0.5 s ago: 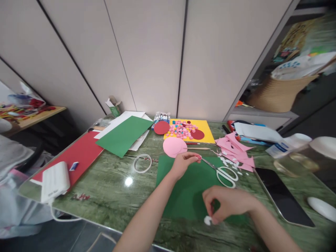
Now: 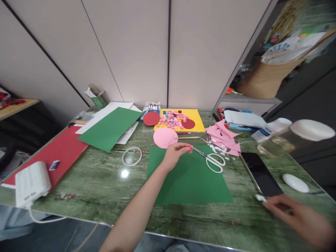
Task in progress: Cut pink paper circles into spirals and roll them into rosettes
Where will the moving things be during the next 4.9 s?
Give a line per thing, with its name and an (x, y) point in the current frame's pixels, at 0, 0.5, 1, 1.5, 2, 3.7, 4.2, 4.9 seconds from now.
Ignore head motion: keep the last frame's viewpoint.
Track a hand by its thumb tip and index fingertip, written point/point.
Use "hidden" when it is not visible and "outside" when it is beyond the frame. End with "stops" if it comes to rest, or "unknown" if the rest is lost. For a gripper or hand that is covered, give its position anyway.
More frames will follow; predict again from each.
small pink paper rosette: (191, 149) (190, 150) (196, 152) (199, 157) (200, 158) (188, 147) (188, 147) (196, 155)
left hand: (189, 149)/(191, 147) (189, 149)/(191, 147) (195, 154)/(196, 152) (198, 159)/(200, 158) (200, 161)/(201, 159) (187, 145)/(188, 144) (187, 146)/(188, 144) (194, 155)/(195, 155)

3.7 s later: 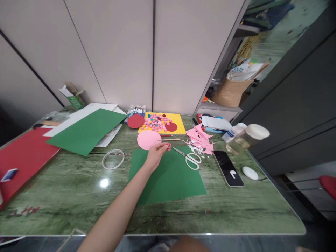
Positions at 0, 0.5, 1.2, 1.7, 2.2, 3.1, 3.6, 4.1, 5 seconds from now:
small pink paper rosette: (169, 147) (169, 147) (175, 153) (181, 158) (181, 158) (180, 161) stops
left hand: (168, 146)/(169, 145) (168, 146)/(169, 145) (173, 154)/(174, 154) (180, 160)/(181, 159) (180, 160)/(182, 160) stops

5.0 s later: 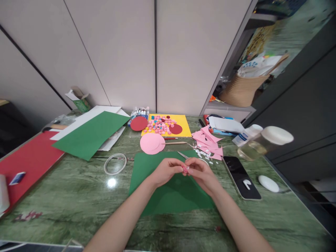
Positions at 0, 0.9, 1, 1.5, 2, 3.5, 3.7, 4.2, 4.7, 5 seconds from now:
small pink paper rosette: (185, 170) (184, 168) (183, 168) (183, 169) (183, 173) (184, 174) (184, 174) (183, 161) (186, 163) (187, 164)
left hand: (185, 170)/(187, 171) (183, 167)/(185, 168) (183, 167)/(185, 168) (183, 169)/(185, 169) (183, 173)/(185, 173) (183, 175)/(185, 175) (183, 174)/(185, 174) (182, 163)/(184, 162) (185, 167)/(187, 163) (185, 167)/(187, 164)
right hand: (188, 171)/(188, 166) (188, 167)/(187, 166) (187, 167)/(186, 167) (188, 167)/(187, 171) (186, 169)/(187, 174) (209, 151)/(209, 154) (225, 147)/(225, 147) (211, 151)/(211, 145) (191, 166)/(188, 161) (191, 166)/(190, 164)

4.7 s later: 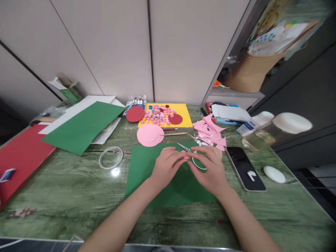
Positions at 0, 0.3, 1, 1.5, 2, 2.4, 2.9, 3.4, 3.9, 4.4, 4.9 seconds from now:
right hand: (191, 160)/(188, 154) (191, 160)/(190, 157) (192, 161)/(191, 161) (193, 162)/(193, 161) (191, 162)/(189, 161) (193, 161)/(191, 162) (194, 160)/(193, 161) (191, 161)/(192, 161) (191, 161)/(192, 161) (191, 164)/(193, 164) (192, 166)/(193, 167)

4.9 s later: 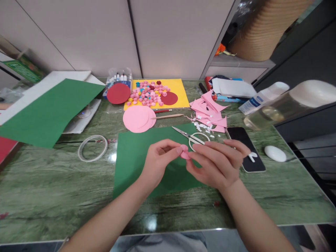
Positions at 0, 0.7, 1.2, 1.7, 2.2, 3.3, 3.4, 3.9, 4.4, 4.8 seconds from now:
left hand: (183, 150)/(184, 150) (182, 150)/(185, 149) (183, 151)/(185, 150) (182, 150)/(185, 150) (182, 151)/(185, 151) (182, 150)/(185, 151) (182, 149)/(186, 151) (177, 148)/(184, 152) (175, 149)/(182, 154) (181, 152)/(184, 154)
right hand: (188, 155)/(191, 158) (188, 155)/(190, 157) (188, 155)/(191, 157) (188, 156)/(191, 157) (188, 155)/(190, 157) (189, 152)/(191, 152) (189, 151)/(190, 152) (186, 151)/(186, 151) (182, 152)/(185, 152) (183, 151)/(185, 152)

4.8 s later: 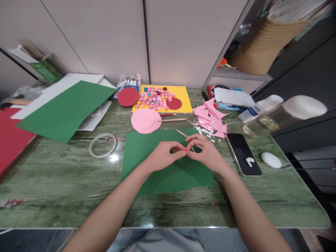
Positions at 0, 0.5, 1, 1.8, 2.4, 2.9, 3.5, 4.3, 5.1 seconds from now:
small pink paper rosette: (185, 150) (185, 148) (183, 144) stops
left hand: (186, 152)/(188, 154) (186, 150)/(186, 153) (183, 147)/(185, 147) (184, 145)/(182, 141) (184, 144)/(182, 141) (184, 145)/(181, 141) (182, 146)/(181, 141) (182, 142)/(180, 140) (182, 143)/(181, 141)
right hand: (187, 152)/(189, 152) (186, 150)/(190, 148) (186, 147)/(188, 144) (184, 146)/(187, 143) (182, 147)/(178, 141) (182, 147)/(179, 143) (183, 143)/(179, 143) (186, 141)/(179, 142) (182, 144)/(178, 143)

